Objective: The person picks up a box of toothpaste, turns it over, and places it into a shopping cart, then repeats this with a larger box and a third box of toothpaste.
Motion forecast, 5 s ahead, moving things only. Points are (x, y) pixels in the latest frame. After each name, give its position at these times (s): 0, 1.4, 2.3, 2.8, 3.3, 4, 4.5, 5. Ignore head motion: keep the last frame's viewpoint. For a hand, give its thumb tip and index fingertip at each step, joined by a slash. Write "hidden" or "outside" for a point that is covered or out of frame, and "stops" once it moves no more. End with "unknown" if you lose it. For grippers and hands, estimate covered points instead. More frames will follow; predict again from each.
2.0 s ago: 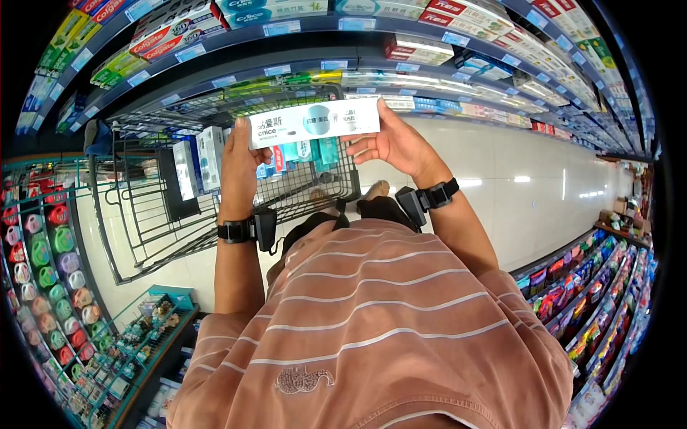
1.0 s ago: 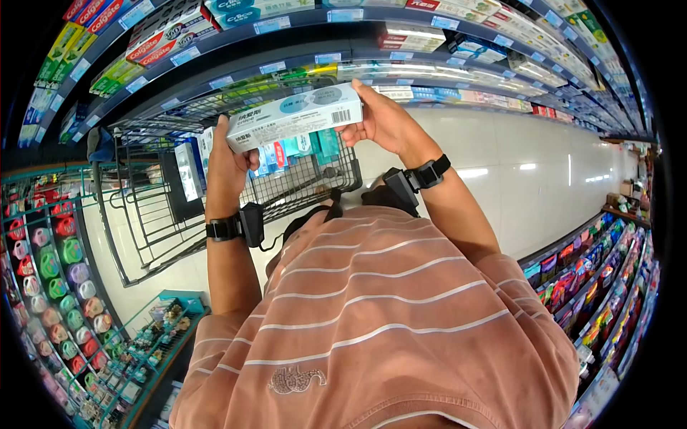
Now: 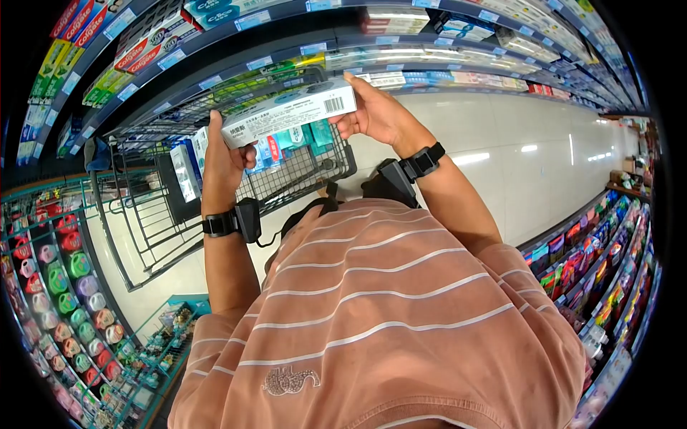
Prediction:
white Cnice toothpaste box: (289, 113) (367, 144) (356, 143) (352, 145) (354, 141) (336, 101) (317, 86) (304, 78)
left hand: (213, 113)/(251, 123) (324, 143)/(335, 151) (316, 144)/(325, 150) (313, 145)/(324, 151) (315, 141)/(325, 148) (285, 108)/(288, 102) (258, 88)/(268, 78) (247, 82)/(257, 75)
right hand: (350, 75)/(328, 98) (406, 119)/(388, 133) (395, 117)/(378, 132) (390, 122)/(374, 135) (392, 118)/(375, 132) (390, 82)/(378, 91) (377, 77)/(367, 65) (362, 72)/(351, 59)

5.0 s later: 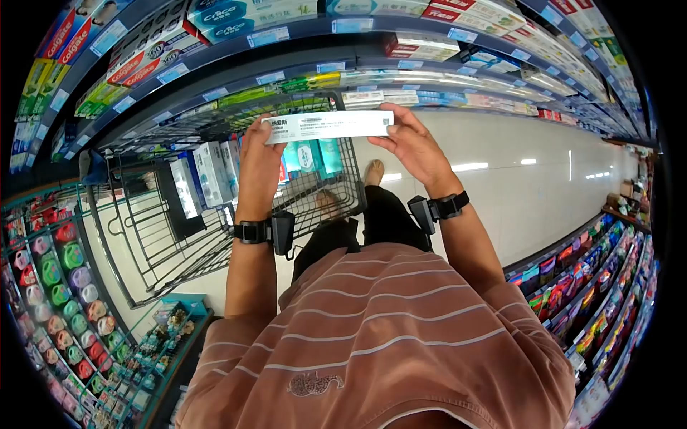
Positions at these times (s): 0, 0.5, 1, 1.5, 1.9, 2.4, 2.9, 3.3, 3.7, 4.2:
white Cnice toothpaste box: (327, 127) (330, 84) (331, 74) (335, 91) (318, 114) (296, 144) (295, 141) (299, 134) (293, 138) (299, 133)
left hand: (263, 126)/(272, 113) (281, 72)/(288, 85) (284, 58)/(295, 75) (294, 92)/(296, 90) (289, 121)/(272, 114) (241, 163)/(246, 149) (244, 161)/(243, 142) (243, 150)/(244, 133) (245, 149)/(241, 136) (271, 148)/(231, 131)
right hand: (392, 126)/(381, 106) (377, 73)/(368, 80) (377, 55)/(369, 73) (388, 72)/(375, 88) (382, 88)/(368, 102) (366, 109)/(349, 122) (372, 106)/(352, 119) (377, 101)/(358, 113) (371, 102)/(352, 115) (334, 132)/(358, 93)

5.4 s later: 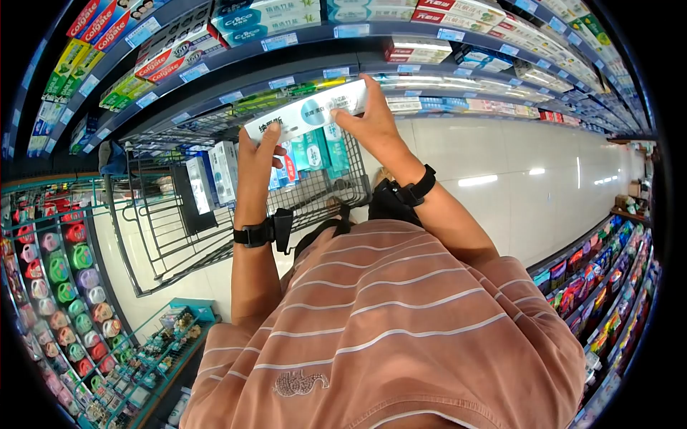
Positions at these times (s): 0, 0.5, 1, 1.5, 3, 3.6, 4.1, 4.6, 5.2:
white Cnice toothpaste box: (306, 114) (307, 116) (306, 117) (308, 120) (344, 101) (373, 98) (373, 97) (366, 102) (355, 107)
left hand: (275, 124)/(271, 125) (274, 127)/(270, 128) (272, 129)/(270, 131) (273, 130)/(272, 129) (296, 102)/(299, 98) (338, 117)/(322, 81) (342, 118)/(326, 88) (341, 146)/(333, 125) (339, 151)/(333, 132)
right hand: (336, 113)/(364, 77) (348, 109)/(359, 86) (349, 108)/(358, 88) (352, 113)/(360, 92) (393, 94)/(391, 81) (419, 105)/(410, 79) (417, 102)/(411, 74) (401, 70)/(384, 51) (379, 72)/(367, 54)

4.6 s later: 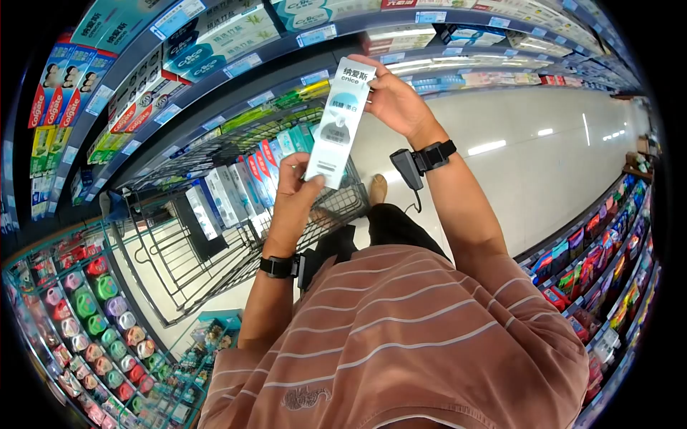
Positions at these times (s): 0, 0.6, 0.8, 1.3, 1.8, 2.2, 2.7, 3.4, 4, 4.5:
white Cnice toothpaste box: (340, 122) (331, 128) (333, 125) (328, 107) (311, 69) (308, 62) (310, 63) (302, 59) stops
left hand: (320, 178)/(309, 155) (320, 181)/(312, 160) (321, 176)/(314, 156) (281, 121)/(296, 114) (276, 68)/(278, 74) (276, 57)/(277, 61) (279, 56)/(278, 61) (245, 137)/(242, 135) (237, 202)/(225, 208) (229, 203)/(238, 202)
right hand: (373, 80)/(351, 58) (348, 85)/(334, 64) (351, 83)/(338, 65) (362, 76)/(357, 72) (343, 51)/(346, 57) (336, 43)/(337, 48) (334, 46)/(336, 50) (342, 99)/(337, 99) (291, 163)/(289, 167) (280, 176)/(280, 176)

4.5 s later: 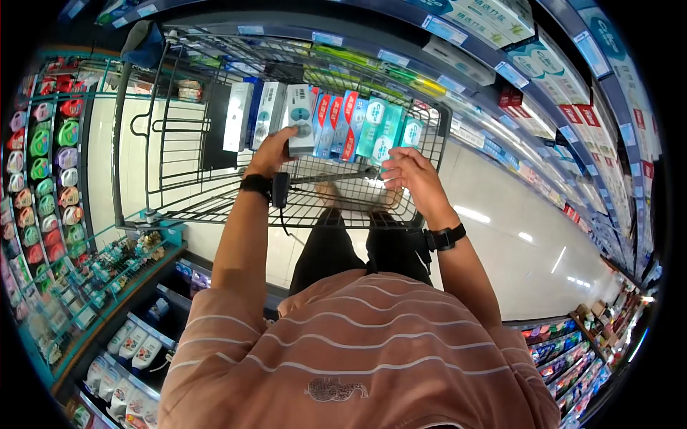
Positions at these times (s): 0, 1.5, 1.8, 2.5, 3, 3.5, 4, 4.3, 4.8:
white Cnice toothpaste box: (299, 119) (405, 143) (418, 146) (459, 162) (445, 174) (427, 217) (485, 230) (525, 238) (528, 245)
left hand: (295, 131)/(299, 135) (337, 120)/(347, 115) (352, 122)/(362, 119) (401, 143)/(407, 141) (382, 145)/(396, 148) (349, 172)/(376, 178) (433, 197)/(441, 196) (501, 222)/(490, 208) (516, 247)/(501, 232)
right hand: (399, 155)/(389, 152) (460, 149)/(440, 138) (470, 151)/(450, 141) (495, 154)/(474, 149) (491, 165)/(468, 162) (499, 223)/(469, 200) (535, 229)/(507, 215) (558, 230)/(535, 223) (559, 227)/(529, 222)

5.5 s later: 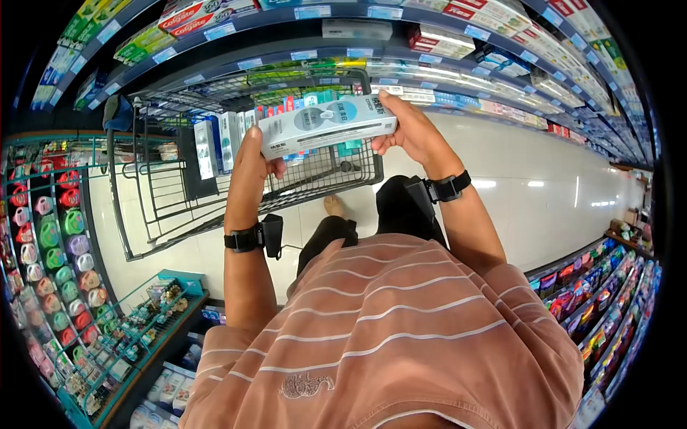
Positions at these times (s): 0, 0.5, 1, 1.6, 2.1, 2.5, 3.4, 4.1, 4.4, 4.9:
white Cnice toothpaste box: (327, 125) (357, 116) (433, 105) (362, 106) (294, 118) (333, 109) (416, 76) (367, 45) (363, 32) (361, 35)
left hand: (255, 128)/(281, 130) (289, 120)/(305, 131) (401, 105)/(389, 96) (301, 103)/(314, 111) (224, 119)/(257, 121) (262, 100)/(296, 113) (388, 63)/(374, 59) (345, 38)/(328, 35) (344, 28)/(329, 30) (345, 31)/(323, 33)
right hand: (385, 91)/(367, 110) (416, 83)/(388, 96) (473, 81)/(448, 96) (415, 74)/(390, 88) (352, 85)/(332, 110) (390, 86)/(370, 108) (454, 78)/(440, 85) (402, 51)/(402, 45) (394, 39)/(397, 35) (390, 38)/(390, 34)

